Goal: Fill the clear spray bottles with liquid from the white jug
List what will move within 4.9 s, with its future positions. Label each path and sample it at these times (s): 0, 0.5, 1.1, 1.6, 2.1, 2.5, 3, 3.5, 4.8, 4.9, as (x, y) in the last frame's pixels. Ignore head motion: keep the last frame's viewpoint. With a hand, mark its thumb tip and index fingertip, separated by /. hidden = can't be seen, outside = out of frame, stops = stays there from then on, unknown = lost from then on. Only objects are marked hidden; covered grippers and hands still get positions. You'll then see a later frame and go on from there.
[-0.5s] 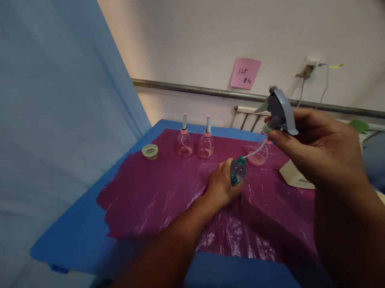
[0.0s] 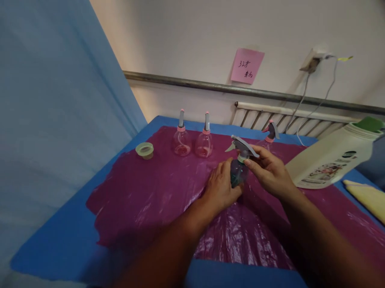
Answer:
left hand: (240, 185)/(235, 161) (239, 185)/(234, 160) (239, 184)/(235, 160) (239, 184)/(237, 156) (241, 184)/(242, 156) (239, 184)/(243, 157) (240, 184)/(242, 156) (239, 185)/(242, 151) stops
right hand: (244, 160)/(244, 147) (246, 162)/(242, 151) (246, 161)/(241, 151) (241, 161)/(242, 155) (245, 162)/(247, 145) (245, 160)/(246, 150) (247, 158)/(246, 150) (245, 162)/(245, 151) (241, 162)/(254, 149) (242, 162)/(254, 148)

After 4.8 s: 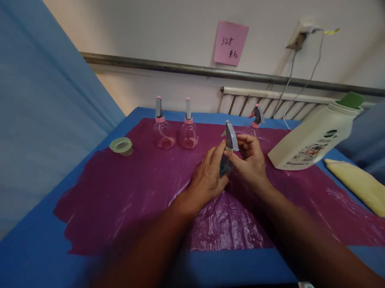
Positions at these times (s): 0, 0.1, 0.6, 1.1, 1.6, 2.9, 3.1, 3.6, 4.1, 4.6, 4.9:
teal clear spray bottle: (225, 165) (225, 165) (225, 166) (226, 165) (225, 166) (226, 165) (226, 165) (226, 163) (216, 137) stops
grey and green spray head: (230, 138) (231, 137) (231, 138) (230, 136) (233, 138) (234, 138) (234, 139) (237, 136) (224, 112) (220, 112) (220, 112)
pink clear spray bottle: (251, 131) (251, 131) (251, 131) (251, 131) (251, 131) (251, 131) (251, 131) (251, 131) (251, 131) (251, 131) (244, 140)
left hand: (226, 173)/(226, 141) (227, 173)/(227, 141) (226, 173)/(227, 140) (227, 173)/(226, 139) (226, 173)/(226, 140) (227, 173)/(229, 140) (227, 173)/(228, 140) (228, 175)/(222, 142) (220, 172)/(223, 169) stops
right hand: (224, 152)/(237, 138) (225, 153)/(238, 137) (225, 152)/(238, 132) (229, 152)/(239, 129) (224, 153)/(237, 134) (232, 152)/(241, 127) (228, 153)/(240, 130) (229, 152)/(242, 129) (218, 124)/(226, 107) (242, 120)/(249, 103) (253, 123)/(262, 111)

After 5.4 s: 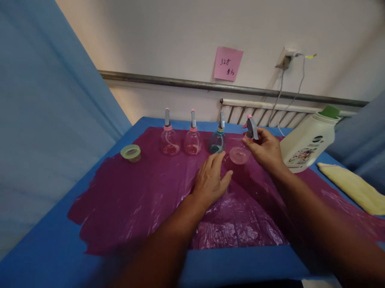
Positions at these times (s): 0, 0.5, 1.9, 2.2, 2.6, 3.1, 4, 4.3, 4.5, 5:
pink clear spray bottle: (240, 152) (230, 167) (229, 171) (230, 171) (230, 172) (231, 173) (231, 173) (230, 175) (230, 174) (229, 170)
grey and pink spray head: (251, 128) (235, 147) (234, 147) (235, 148) (234, 147) (250, 135) (249, 113) (139, 204) (131, 210) (142, 206)
left hand: (228, 172)/(226, 154) (233, 177)/(226, 151) (234, 177)/(225, 143) (234, 178)/(225, 144) (234, 179)/(225, 144) (236, 181)/(223, 147) (240, 182)/(232, 159) (238, 184)/(231, 159) (238, 185)/(228, 158) (233, 170)/(229, 159)
right hand: (242, 140)/(246, 133) (227, 161)/(236, 152) (230, 162)/(239, 140) (230, 162)/(239, 138) (232, 161)/(239, 137) (242, 150)/(247, 142) (235, 151)/(240, 120) (155, 197)/(153, 203) (142, 203)/(143, 206) (174, 187)/(161, 178)

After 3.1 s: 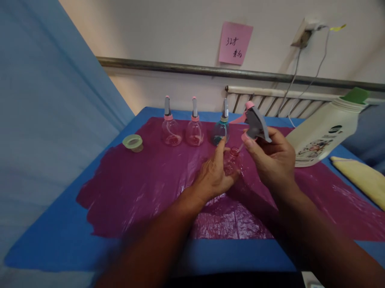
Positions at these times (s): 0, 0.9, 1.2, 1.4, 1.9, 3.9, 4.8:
pink clear spray bottle: (232, 165) (235, 163) (233, 165) (234, 164) (230, 161) (220, 160) (211, 138)
grey and pink spray head: (254, 124) (252, 91) (138, 192) (132, 198) (143, 195) stops
white jug with green spout: (325, 133) (325, 133) (325, 133) (325, 133) (325, 133) (312, 141) (294, 144)
left hand: (238, 172)/(225, 138) (242, 174)/(233, 151) (239, 176)/(233, 150) (240, 177)/(230, 149) (234, 162)/(231, 151) (233, 169)/(221, 145) (221, 152)/(214, 120)
right hand: (244, 141)/(250, 132) (233, 140)/(239, 102) (153, 187)/(152, 193) (141, 192)/(143, 195) (170, 177)/(158, 169) (331, 136)/(332, 127) (303, 131)/(296, 129)

